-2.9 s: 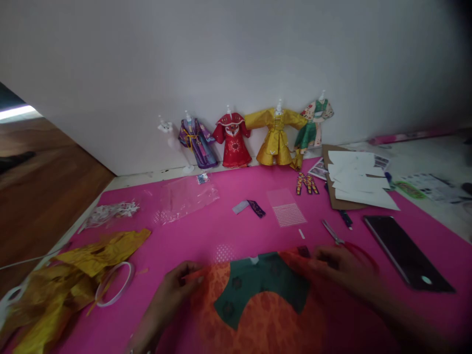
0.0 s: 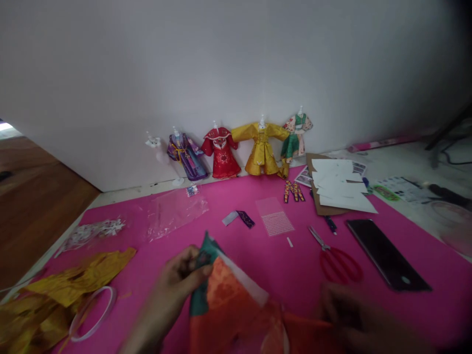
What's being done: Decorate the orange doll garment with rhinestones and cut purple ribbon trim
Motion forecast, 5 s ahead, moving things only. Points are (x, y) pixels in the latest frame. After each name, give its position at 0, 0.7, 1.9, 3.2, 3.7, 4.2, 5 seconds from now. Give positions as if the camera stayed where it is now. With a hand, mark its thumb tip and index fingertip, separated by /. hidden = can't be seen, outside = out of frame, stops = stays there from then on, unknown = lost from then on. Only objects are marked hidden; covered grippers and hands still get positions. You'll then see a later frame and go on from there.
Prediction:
orange doll skirt with green waistband: (225, 300) (234, 270) stops
orange doll top with purple cuffs: (306, 334) (333, 320) (251, 307) (300, 283) (288, 308) (278, 314) (277, 310)
left hand: (211, 266)/(200, 272) (282, 336)/(279, 334) (242, 302)/(240, 310) (242, 295)/(249, 305) (252, 311)/(245, 319) (242, 312)/(238, 320) (247, 306)/(244, 302)
right hand: (331, 337)/(337, 332) (343, 272)/(340, 275) outside/(236, 350) (309, 261)/(311, 258) (307, 276)/(304, 275) (302, 277)/(299, 281) (315, 298)/(316, 304)

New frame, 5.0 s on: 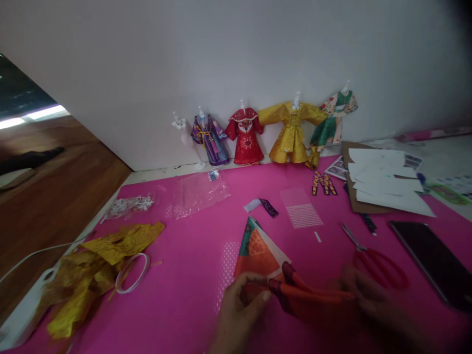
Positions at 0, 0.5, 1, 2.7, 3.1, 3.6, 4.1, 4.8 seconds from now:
orange doll top with purple cuffs: (313, 303) (312, 308) (311, 303) (301, 293) (300, 294) (302, 303) (315, 327) (285, 302)
left hand: (273, 292)/(268, 287) (285, 322)/(287, 284) (277, 307)/(274, 313) (268, 278)/(274, 290) (272, 307)/(268, 298) (272, 320)/(264, 331) (294, 340)/(290, 290) (281, 301)/(268, 313)
right hand: (357, 298)/(355, 304) (360, 306)/(358, 311) (350, 297)/(349, 302) (324, 271)/(320, 270) (343, 299)/(340, 312) (351, 311)/(347, 324) (324, 290)/(322, 290) (306, 306)/(304, 293)

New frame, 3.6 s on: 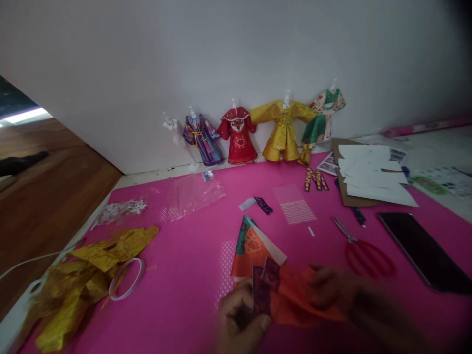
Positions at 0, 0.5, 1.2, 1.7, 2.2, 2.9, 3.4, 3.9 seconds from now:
orange doll skirt with green waistband: (252, 251) (252, 251) (252, 251) (252, 251) (256, 261) (282, 269) (263, 269) (251, 263)
orange doll top with purple cuffs: (296, 297) (309, 319) (281, 297) (284, 296) (299, 285) hidden hidden hidden
left hand: (267, 316)/(260, 326) (290, 333)/(285, 285) (277, 297)/(264, 310) (266, 275)/(263, 276) (249, 233)/(245, 236) (277, 271)/(273, 272) (255, 251)/(253, 242) (240, 233)/(244, 226)
right hand: (342, 301)/(339, 314) (316, 282)/(315, 283) (301, 299)/(298, 287) (293, 301)/(293, 312) (305, 283)/(304, 290) (290, 263)/(285, 274) (272, 230)/(270, 229) (263, 212)/(266, 214)

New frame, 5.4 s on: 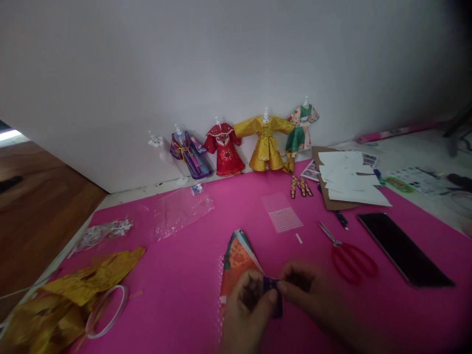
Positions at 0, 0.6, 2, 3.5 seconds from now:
purple patterned ribbon strip: (273, 294) (272, 299) (258, 301) (262, 306)
red-handled scissors: (346, 255) (339, 251) hidden (296, 339)
left hand: (276, 288)/(268, 298) (269, 284)/(263, 294) (253, 284)/(260, 281) (254, 285)/(259, 280)
right hand: (276, 287)/(285, 294) (334, 253)/(333, 249) unknown

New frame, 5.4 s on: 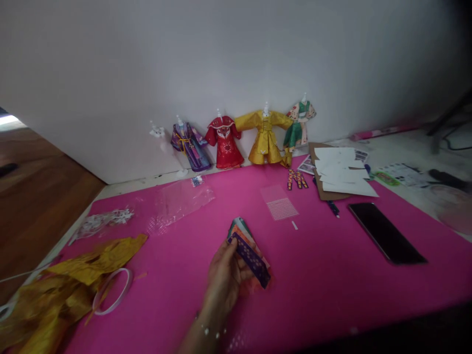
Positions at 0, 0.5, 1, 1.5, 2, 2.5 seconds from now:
purple patterned ribbon strip: (251, 261) (282, 295) (269, 262) (271, 253) (277, 251) (277, 251)
red-handled scissors: hidden hidden (284, 224) (286, 212) stops
left hand: (240, 239)/(244, 239) (291, 266)/(278, 268) (275, 246)/(268, 245) (279, 269)/(275, 264) (291, 289)/(287, 273) (284, 268)/(290, 276)

